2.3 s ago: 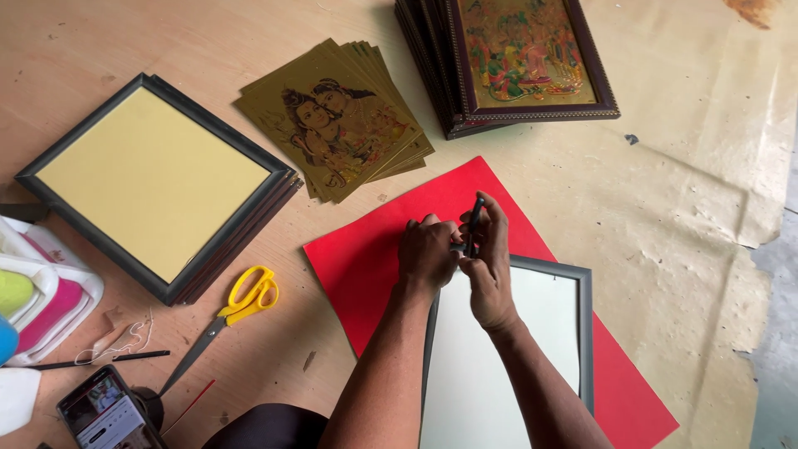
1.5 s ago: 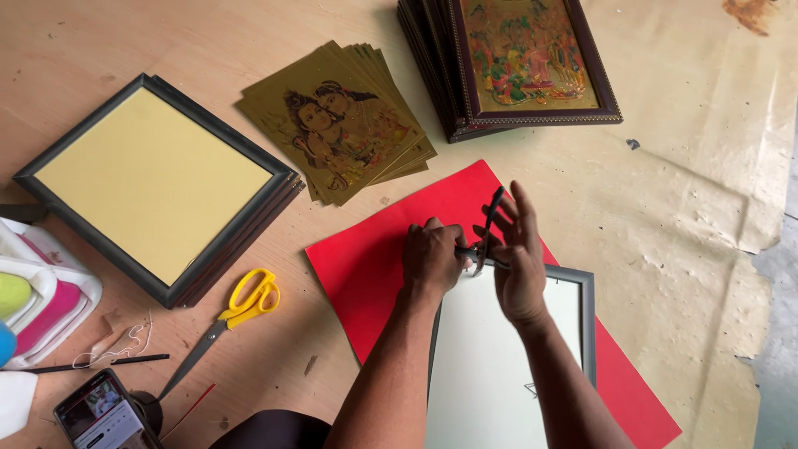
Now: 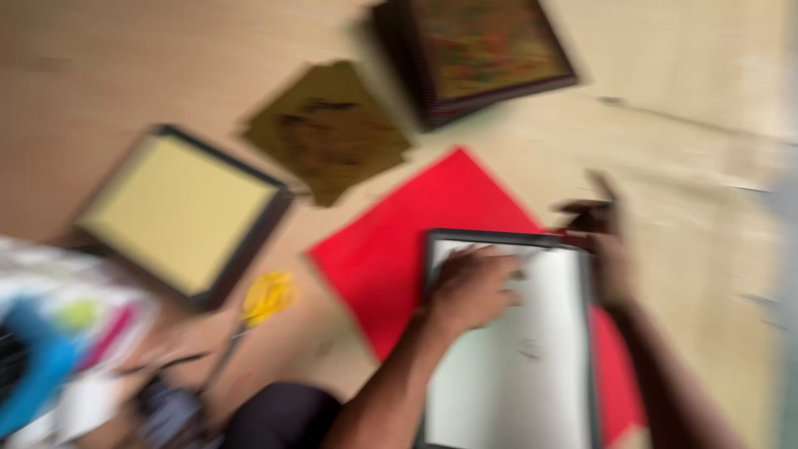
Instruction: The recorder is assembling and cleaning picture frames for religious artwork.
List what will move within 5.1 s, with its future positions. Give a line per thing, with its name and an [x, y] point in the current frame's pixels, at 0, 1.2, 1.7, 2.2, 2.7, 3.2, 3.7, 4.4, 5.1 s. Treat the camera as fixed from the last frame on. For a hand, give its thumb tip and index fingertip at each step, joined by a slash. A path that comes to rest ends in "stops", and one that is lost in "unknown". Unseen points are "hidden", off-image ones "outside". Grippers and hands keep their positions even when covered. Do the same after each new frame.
black-handled pliers: [576, 233] hidden hidden hidden [580, 232] [581, 225] [579, 220] [551, 223] [531, 220]
left hand: [518, 295]/[516, 271] [144, 376]/[131, 379] [159, 388]/[139, 383] [175, 382]/[133, 360] [502, 335]/[504, 318] [517, 312]/[506, 311] [512, 241]/[502, 247] [523, 257]/[509, 239] [529, 243]/[507, 240]

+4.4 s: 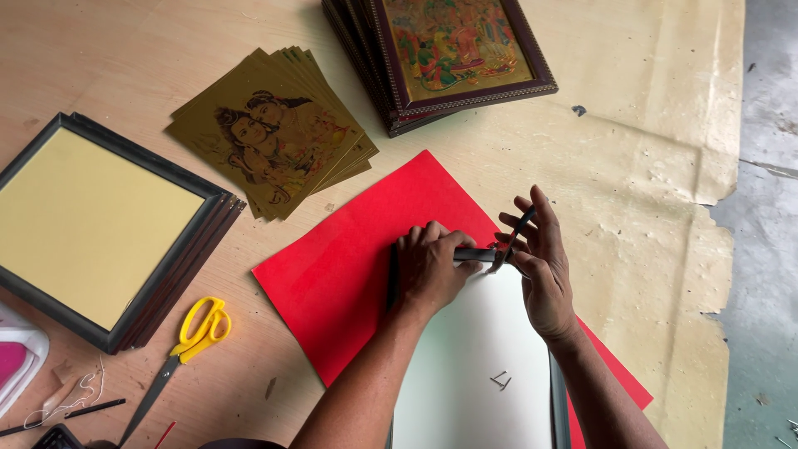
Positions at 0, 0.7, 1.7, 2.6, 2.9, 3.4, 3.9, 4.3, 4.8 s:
black picture frame with white backing: [476, 362] [474, 357] [485, 367] [473, 393] [470, 403] [472, 392] [469, 389] [476, 387] [471, 396]
black-handled pliers: [512, 239] [492, 236] [505, 252] [573, 364] [568, 366] [553, 362] [508, 350] [504, 345] [500, 319]
left hand: [482, 269]/[468, 249] [489, 255]/[466, 250] [483, 258]/[471, 248] [369, 322]/[361, 306] [452, 391]/[464, 328] [453, 397]/[477, 313] [461, 401]/[472, 311] [466, 369]/[475, 314] [467, 325]/[463, 295]
right hand: [517, 257]/[536, 187] [498, 273]/[521, 187] [531, 251]/[542, 189] [517, 406]/[546, 337] [517, 403]/[542, 334] [507, 396]/[524, 339] [481, 369]/[493, 356] [488, 356]/[494, 353] [481, 324]/[490, 334]

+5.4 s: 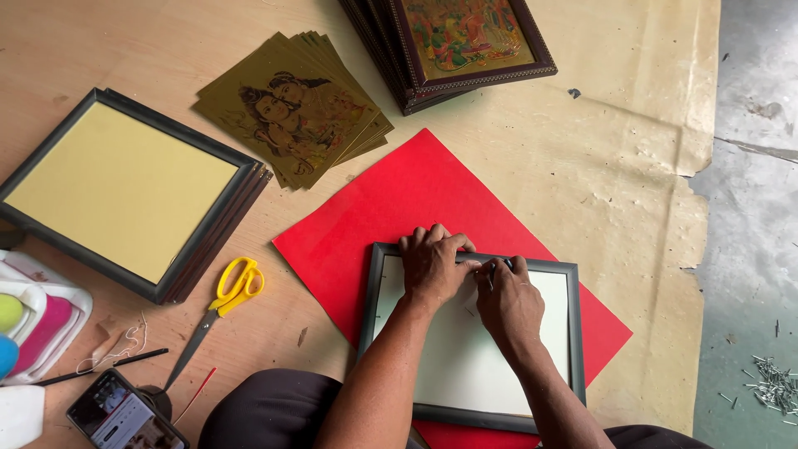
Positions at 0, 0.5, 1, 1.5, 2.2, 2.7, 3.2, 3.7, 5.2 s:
black picture frame with white backing: [471, 337] [470, 338] [470, 336] [472, 339] [468, 334] [481, 324] [504, 305] [504, 305] [463, 335]
black-handled pliers: [497, 266] [522, 225] [491, 239] [486, 243] [500, 239] [539, 305] [541, 302] [538, 300] [574, 276]
left hand: [479, 267]/[467, 250] [478, 268]/[469, 252] [481, 263]/[467, 250] [484, 260]/[465, 250] [476, 264]/[469, 248] [485, 289]/[489, 252] [213, 360]/[166, 343] [165, 389]/[113, 373] [546, 272]/[542, 259]
right hand: [482, 270]/[493, 274] [530, 223]/[512, 207] [498, 261]/[502, 196] [485, 284]/[503, 199] [513, 245]/[521, 197] [512, 327]/[520, 320] [521, 318]/[529, 313] [519, 314]/[526, 307] [555, 278]/[563, 285]

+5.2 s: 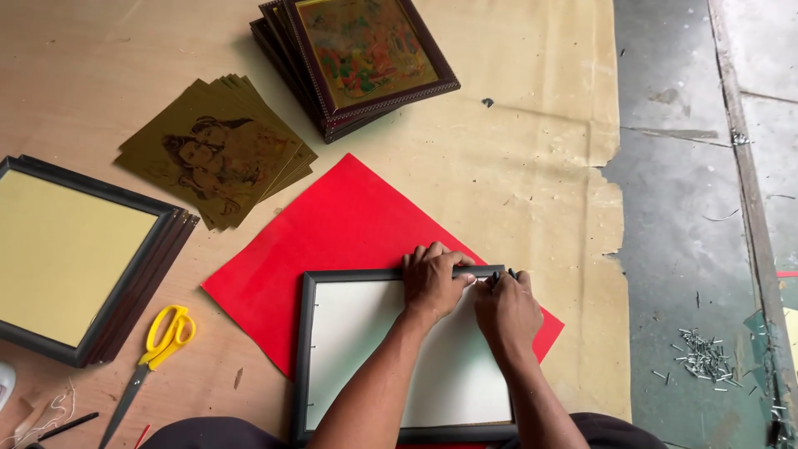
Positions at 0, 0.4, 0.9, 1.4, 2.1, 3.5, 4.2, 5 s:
black-handled pliers: [501, 277] [502, 277] [529, 248] [494, 250] [487, 257] [499, 253] stops
left hand: [473, 277]/[468, 265] [476, 278]/[465, 266] [475, 280]/[467, 267] [476, 280]/[469, 267] [481, 280]/[470, 268] [409, 331]/[406, 308] [348, 284]/[338, 288] [353, 285]/[333, 272]
right hand: [483, 282]/[494, 287] [475, 280]/[488, 291] [523, 245]/[509, 228] [501, 254]/[491, 215] [496, 288]/[487, 222] [506, 261]/[503, 215] [510, 261]/[507, 214] [512, 260]/[521, 202]

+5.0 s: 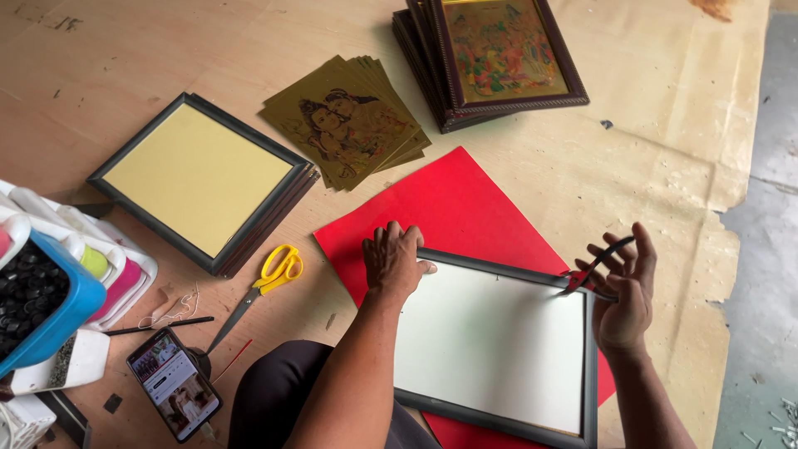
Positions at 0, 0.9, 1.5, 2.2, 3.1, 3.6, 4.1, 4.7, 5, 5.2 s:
black picture frame with white backing: [489, 344] [486, 346] [486, 342] [482, 344] [488, 343] [484, 343] [479, 340] [474, 321] [491, 330] [508, 346]
black-handled pliers: [591, 269] [435, 238] [429, 238] [429, 242] [429, 231] [429, 229] [635, 371] [629, 351] [590, 338] [582, 338]
left hand: [433, 269]/[417, 252] [428, 255]/[420, 247] [427, 256]/[420, 244] [425, 258]/[420, 246] [427, 261]/[420, 246] [427, 256]/[419, 252] [463, 272]/[458, 253] [444, 253]/[430, 244] [417, 287]/[408, 283] [422, 330]/[415, 307]
right hand: [611, 279]/[631, 223] [437, 262]/[452, 201] [428, 254]/[447, 195] [430, 251]/[442, 195] [425, 257]/[447, 193] [434, 241]/[433, 201] [663, 339]/[638, 305] [608, 349]/[602, 335] [579, 345]/[582, 323] [577, 351]/[572, 324]

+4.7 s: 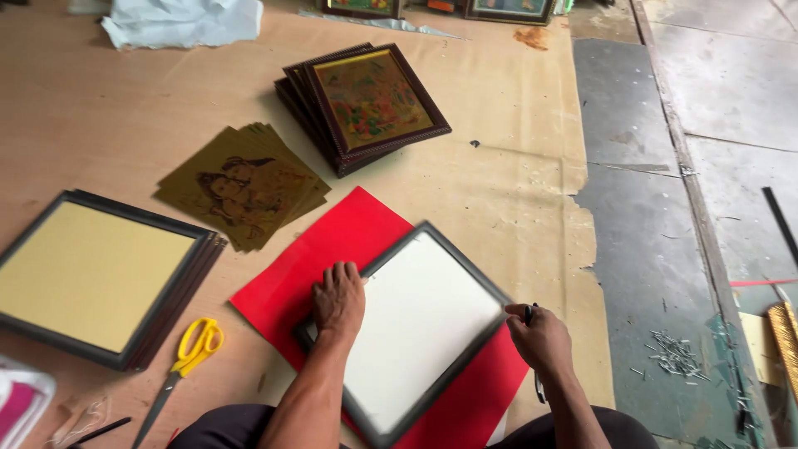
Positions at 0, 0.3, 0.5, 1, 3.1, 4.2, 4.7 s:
black picture frame with white backing: [405, 331] [424, 335] [440, 344] [426, 351] [428, 333] [415, 371] [413, 372]
black-handled pliers: [531, 318] [503, 318] [496, 319] [487, 325] hidden [462, 314] [447, 280]
left hand: [367, 278]/[354, 273] [353, 316]/[344, 315] [363, 353]/[353, 334] [409, 340]/[385, 295] [439, 328]/[409, 274] [426, 300]/[427, 273] [415, 279]/[410, 267]
right hand: [515, 321]/[510, 311] [496, 326]/[495, 307] [494, 331]/[487, 310] [488, 334]/[471, 324] [543, 296]/[536, 286] [437, 327]/[440, 326] [433, 288]/[435, 286]

